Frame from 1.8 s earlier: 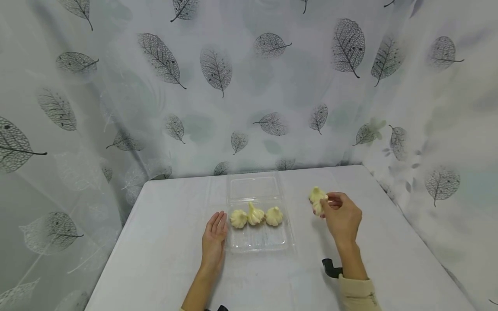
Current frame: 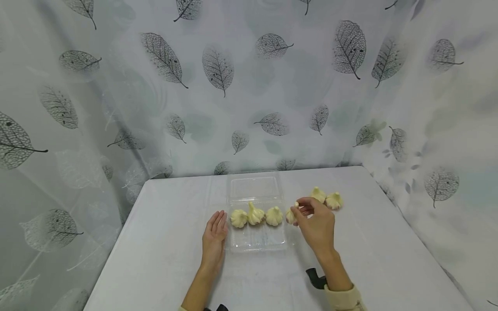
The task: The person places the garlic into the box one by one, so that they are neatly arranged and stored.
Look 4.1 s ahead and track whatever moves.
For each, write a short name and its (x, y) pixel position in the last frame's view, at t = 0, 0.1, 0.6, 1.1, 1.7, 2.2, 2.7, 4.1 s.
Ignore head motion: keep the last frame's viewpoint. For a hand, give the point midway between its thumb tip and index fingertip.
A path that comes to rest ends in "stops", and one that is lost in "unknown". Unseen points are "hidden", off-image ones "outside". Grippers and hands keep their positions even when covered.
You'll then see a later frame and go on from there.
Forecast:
garlic bulb: (293, 216) (291, 216) (281, 221) (274, 225) (273, 231) (274, 234) stops
right hand: (298, 206) (296, 207) (285, 212) (277, 217) (275, 222) (278, 224) (279, 220) (329, 194)

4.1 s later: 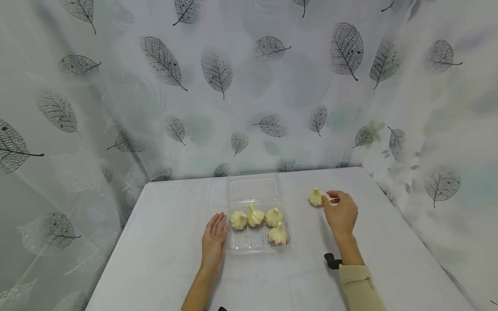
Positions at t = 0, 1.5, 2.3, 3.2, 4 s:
garlic bulb: (334, 200) (332, 203) (332, 198) (315, 197) (300, 201)
right hand: (328, 195) (342, 194) (345, 190) (329, 188) (312, 191)

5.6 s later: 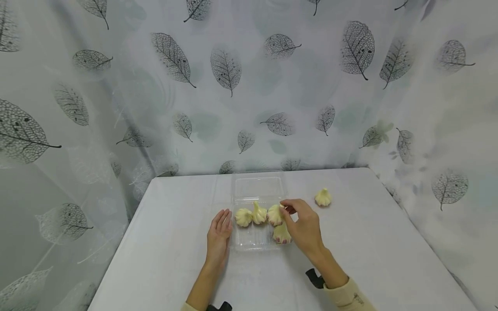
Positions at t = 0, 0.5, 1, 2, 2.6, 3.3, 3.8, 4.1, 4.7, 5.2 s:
garlic bulb: (275, 215) (269, 222) (264, 230) (262, 236) stops
right hand: (283, 207) (275, 215) (270, 224) (266, 230) (263, 233) (275, 219) (296, 201) (307, 196) (323, 191) (327, 191)

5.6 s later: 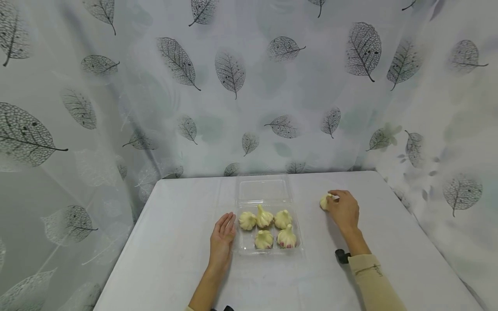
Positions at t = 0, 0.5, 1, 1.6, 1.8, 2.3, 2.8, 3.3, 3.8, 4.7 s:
garlic bulb: (327, 202) (326, 201) (323, 198) (316, 198) (312, 199) (300, 201) (290, 205) (282, 207) (274, 210) (257, 218)
right hand: (332, 195) (336, 194) (334, 190) (327, 190) (323, 190) (310, 193) (299, 198) (290, 200) (281, 204) (263, 213)

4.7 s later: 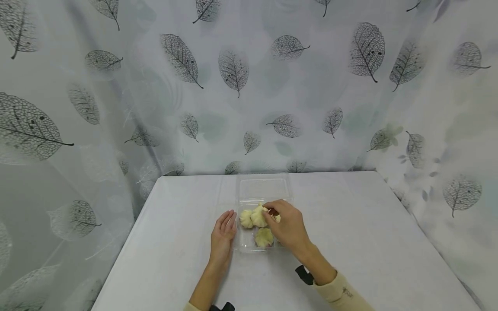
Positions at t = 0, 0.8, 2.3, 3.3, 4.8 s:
garlic bulb: (260, 217) (246, 230) (245, 238) stops
left hand: (234, 221) (234, 220) (234, 221) (234, 221) (234, 199)
right hand: (265, 212) (251, 224) (246, 231) (260, 225) (301, 197)

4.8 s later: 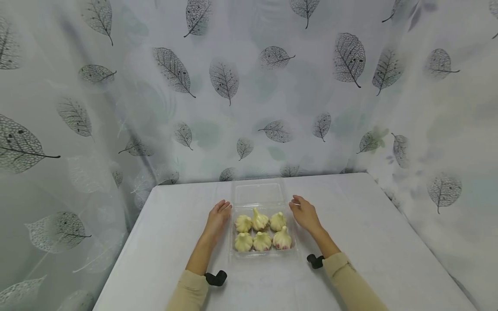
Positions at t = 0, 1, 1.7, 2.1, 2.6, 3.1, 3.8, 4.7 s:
left hand: (229, 204) (233, 206) (232, 207) (232, 208) (233, 209) (233, 211) (232, 211) (229, 226)
right hand: (294, 200) (291, 201) (291, 201) (291, 202) (292, 204) (292, 205) (295, 206) (297, 216)

